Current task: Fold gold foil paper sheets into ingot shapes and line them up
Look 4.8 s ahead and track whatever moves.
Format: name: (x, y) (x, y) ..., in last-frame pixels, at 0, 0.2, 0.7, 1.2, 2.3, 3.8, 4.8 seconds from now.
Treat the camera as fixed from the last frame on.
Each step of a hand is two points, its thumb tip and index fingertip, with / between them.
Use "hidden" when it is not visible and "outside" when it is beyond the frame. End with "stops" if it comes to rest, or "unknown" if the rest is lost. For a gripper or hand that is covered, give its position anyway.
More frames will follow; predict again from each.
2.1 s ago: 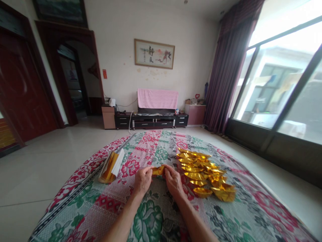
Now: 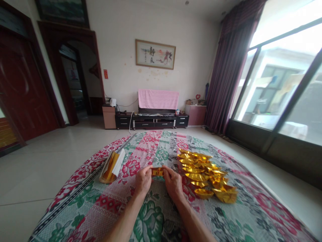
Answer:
left hand: (149, 169)/(153, 166) (151, 169)/(154, 166) (153, 169)/(156, 167) (150, 169)/(153, 165) (150, 171)/(154, 168) (152, 169)/(155, 167) (151, 169)/(154, 172)

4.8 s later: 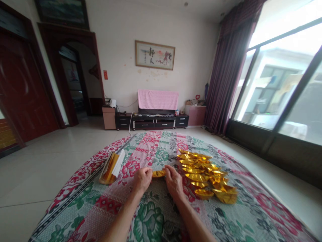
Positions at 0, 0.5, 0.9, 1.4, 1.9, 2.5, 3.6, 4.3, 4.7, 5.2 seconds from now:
gold foil paper ingot: (158, 173) (158, 173) (158, 173) (156, 171) (153, 171) (191, 180) (229, 199) (228, 200) (227, 199) (224, 195)
left hand: (151, 170)/(154, 173) (151, 169)/(154, 173) (150, 170)/(151, 170) (147, 169)/(147, 166) (147, 172)/(147, 166) (182, 181)/(181, 173) (223, 202)/(227, 200) (223, 201)/(227, 200) (221, 200)/(222, 194) (214, 193)/(215, 189)
right hand: (167, 168)/(164, 167) (167, 169)/(164, 167) (168, 169)/(163, 167) (168, 171)/(163, 167) (166, 171)/(161, 167) (208, 184)/(202, 175) (250, 204)/(245, 194) (248, 203)/(245, 194) (249, 203)/(246, 194) (245, 192)/(240, 181)

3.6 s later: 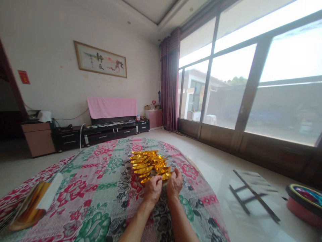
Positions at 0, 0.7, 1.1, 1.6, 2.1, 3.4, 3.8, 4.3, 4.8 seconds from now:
gold foil paper ingot: (165, 176) (165, 177) (165, 177) (159, 174) (166, 176) stops
gold foil paper sheet: hidden hidden hidden hidden hidden (41, 187) (45, 188) (49, 188) (46, 187)
left hand: (160, 180)/(163, 178) (160, 179)/(164, 177) (159, 179)/(161, 174) (152, 176)/(155, 173) (96, 188)/(102, 184) (55, 191)/(55, 185) (50, 193)/(55, 186) (49, 196)/(54, 191) (53, 193)/(51, 188)
right hand: (175, 173)/(174, 168) (174, 173)/(174, 168) (174, 173)/(175, 168) (167, 166)/(166, 160) (114, 183)/(108, 178) (106, 187)/(98, 187) stops

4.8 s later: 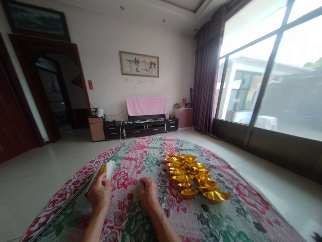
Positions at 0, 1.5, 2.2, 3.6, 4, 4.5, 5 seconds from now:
gold foil paper sheet: (102, 172) (115, 165) (139, 175) (142, 174) stops
left hand: (106, 178)/(105, 173) (118, 174)/(120, 170) (139, 184)/(142, 184) (142, 180)/(143, 179) (140, 178)/(140, 177) (137, 175)/(138, 175) (133, 174)/(134, 174)
right hand: (145, 187)/(139, 184) (145, 183)/(140, 181) (150, 171)/(151, 168) (152, 182)/(150, 173) stops

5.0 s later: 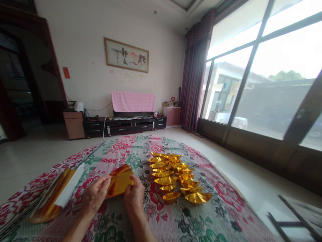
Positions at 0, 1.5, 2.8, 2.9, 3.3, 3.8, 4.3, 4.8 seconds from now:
left hand: (108, 179)/(110, 178) (100, 176)/(100, 178) (100, 177)/(98, 178) unknown

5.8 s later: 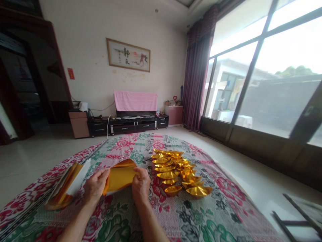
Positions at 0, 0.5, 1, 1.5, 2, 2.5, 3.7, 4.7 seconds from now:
gold foil paper sheet: (121, 177) (120, 180) (119, 182) (127, 173) (131, 172) (128, 174) (126, 173) (127, 170)
right hand: (138, 178)/(133, 170) (136, 181)/(130, 174) (135, 183)/(129, 172) (138, 178)/(137, 167) (140, 175)/(139, 165) (137, 175)/(136, 165) (137, 178)/(137, 164) (136, 173)/(146, 158)

